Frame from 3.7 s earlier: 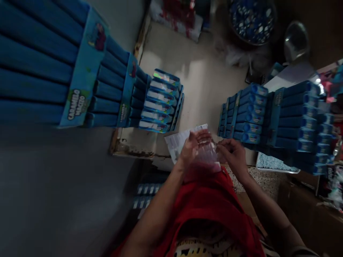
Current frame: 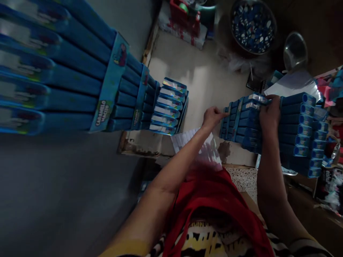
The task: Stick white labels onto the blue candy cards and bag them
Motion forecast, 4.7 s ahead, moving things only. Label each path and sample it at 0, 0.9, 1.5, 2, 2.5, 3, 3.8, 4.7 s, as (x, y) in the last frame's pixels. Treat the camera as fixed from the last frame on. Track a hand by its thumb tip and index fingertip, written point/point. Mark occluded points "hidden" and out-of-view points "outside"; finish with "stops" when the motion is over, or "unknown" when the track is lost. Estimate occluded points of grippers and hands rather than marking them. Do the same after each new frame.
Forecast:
white label strip: hidden hidden hidden hidden hidden (230, 148) (252, 115) (253, 116)
left hand: (227, 115)/(219, 117) (203, 132)/(204, 131) (202, 133)/(203, 133) (203, 132)/(206, 132) (201, 129)/(204, 129) (220, 139)/(223, 140) (245, 112)/(242, 117) (238, 115)/(234, 115)
right hand: (263, 105)/(265, 97) (210, 138)/(205, 130) (209, 141)/(203, 133) (209, 137)/(206, 130) (209, 143)/(209, 144) (233, 144)/(235, 147) (260, 113)/(257, 114) (264, 114)/(270, 109)

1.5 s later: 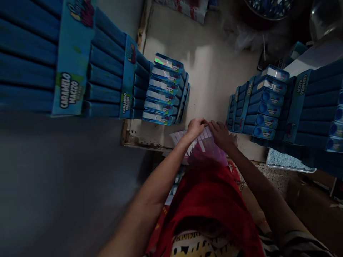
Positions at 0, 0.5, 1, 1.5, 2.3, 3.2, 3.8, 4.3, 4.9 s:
shiny white label sheet: (203, 146) (201, 146) (201, 143) (195, 141) stops
white label strip: hidden hidden hidden (238, 139) (268, 97) stops
white label strip: hidden hidden hidden hidden (268, 112) (271, 116) (285, 114) (266, 109) (265, 110)
left hand: (206, 125)/(208, 124) (208, 123)/(210, 123) (206, 119)/(209, 119) (226, 128)/(230, 130) (258, 93)/(253, 101) (248, 101)/(244, 101) (276, 111)/(260, 114) (258, 107)/(249, 110) (254, 109)/(244, 112)
right hand: (215, 132)/(207, 124) (214, 128)/(211, 121) (214, 135)/(214, 136) (243, 134)/(244, 138) (277, 96)/(272, 98) (284, 95)/(292, 89) (298, 87)/(299, 84) (274, 109)/(286, 101) (275, 109)/(281, 99)

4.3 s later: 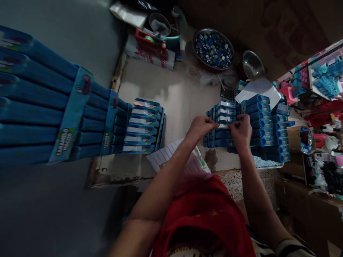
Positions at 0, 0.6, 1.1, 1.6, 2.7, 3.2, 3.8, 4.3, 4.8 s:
shiny white label sheet: (178, 161) (178, 161) (179, 167) (181, 171) (178, 183) (190, 182) (180, 176) (188, 168) (185, 166)
left hand: (220, 125)/(215, 128) (220, 126)/(214, 129) (161, 168)/(152, 169) (160, 173)/(155, 170) (166, 171)/(165, 169) (179, 173)/(176, 173) (158, 165)/(157, 164) (165, 167)/(164, 165) (164, 162)/(164, 158)
right hand: (231, 125)/(236, 118) (233, 124)/(235, 117) (196, 158)/(195, 151) (199, 155)/(196, 149) (192, 168)/(192, 169) (198, 169)/(200, 172) (180, 164)/(175, 158) (164, 173)/(159, 166) (174, 174)/(176, 176)

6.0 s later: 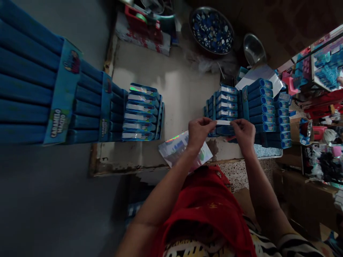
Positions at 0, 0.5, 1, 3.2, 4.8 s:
blue candy card pack: (226, 110) (226, 110) (226, 110) (221, 112) (122, 98)
left hand: (218, 120)/(214, 124) (217, 120)/(214, 122) (212, 123)/(208, 120) (216, 114)/(210, 107) (166, 151)/(170, 150)
right hand: (232, 122)/(232, 124) (230, 121)/(230, 123) (243, 115)/(246, 113) (223, 125)/(218, 122) (194, 154)/(191, 145)

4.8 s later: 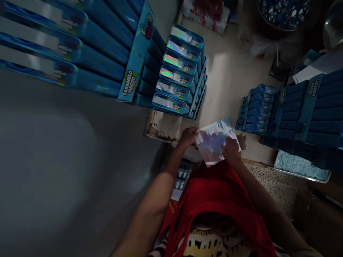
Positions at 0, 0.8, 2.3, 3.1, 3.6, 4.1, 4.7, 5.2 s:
shiny white label sheet: (217, 141) (217, 141) (219, 126) (219, 126) (219, 126) (219, 126) (213, 130) (216, 137)
white label strip: hidden hidden (259, 91) (265, 88) stops
white label strip: hidden hidden hidden (267, 100) (261, 95) stops
left hand: (198, 133)/(201, 133) (198, 132)/(201, 130) (257, 89)/(252, 91) (265, 95)/(257, 102) (255, 94)/(253, 97) (255, 97)/(253, 99) (219, 119)/(219, 117) (202, 130)/(200, 123)
right hand: (221, 144)/(221, 135) (216, 144)/(217, 146) (269, 91)/(267, 92) (274, 81)/(275, 83) (272, 99)/(279, 88) (269, 98)/(271, 89) (270, 98)/(270, 90) (271, 109)/(268, 96)

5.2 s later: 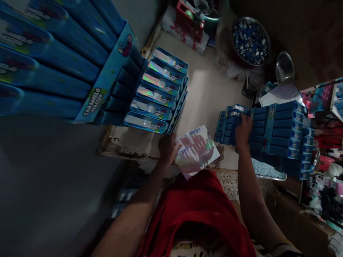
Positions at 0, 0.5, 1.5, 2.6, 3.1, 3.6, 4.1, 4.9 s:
shiny white label sheet: (196, 151) (193, 153) (189, 157) (187, 147) stops
white label strip: hidden hidden hidden (235, 136) (235, 136) (241, 135) (233, 130) (230, 128)
right hand: (244, 124)/(242, 113) (244, 121)/(241, 112) (191, 154)/(188, 153) (241, 123)/(238, 124) (243, 120)/(247, 117) (251, 124)/(252, 122) (241, 130)/(246, 127) (241, 133)/(239, 122)

